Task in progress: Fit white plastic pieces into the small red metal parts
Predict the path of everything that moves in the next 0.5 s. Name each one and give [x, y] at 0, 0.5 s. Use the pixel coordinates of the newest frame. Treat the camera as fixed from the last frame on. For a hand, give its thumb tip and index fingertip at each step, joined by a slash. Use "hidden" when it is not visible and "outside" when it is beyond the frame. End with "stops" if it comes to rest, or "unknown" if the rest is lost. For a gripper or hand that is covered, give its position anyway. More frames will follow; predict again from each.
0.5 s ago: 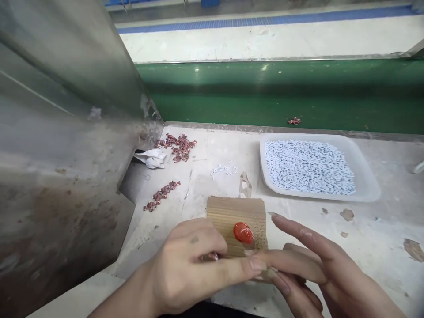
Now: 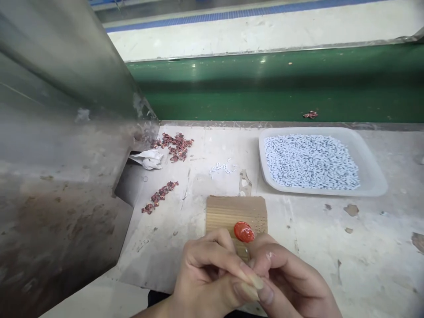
small red metal part: [208, 247] [207, 235]
left hand: [259, 291]/[265, 297] [212, 239]/[217, 228]

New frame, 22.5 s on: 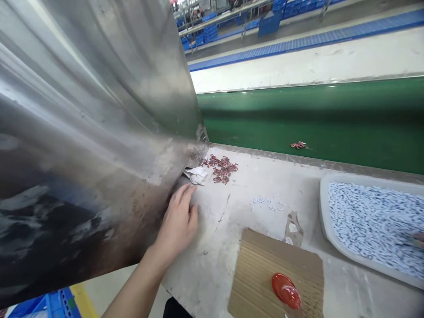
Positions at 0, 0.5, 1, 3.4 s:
small red metal parts: hidden hidden [219, 236] [249, 288]
left hand: [193, 204]/[198, 189] [200, 227]/[205, 229] [224, 239]/[220, 231] [260, 302]/[266, 289]

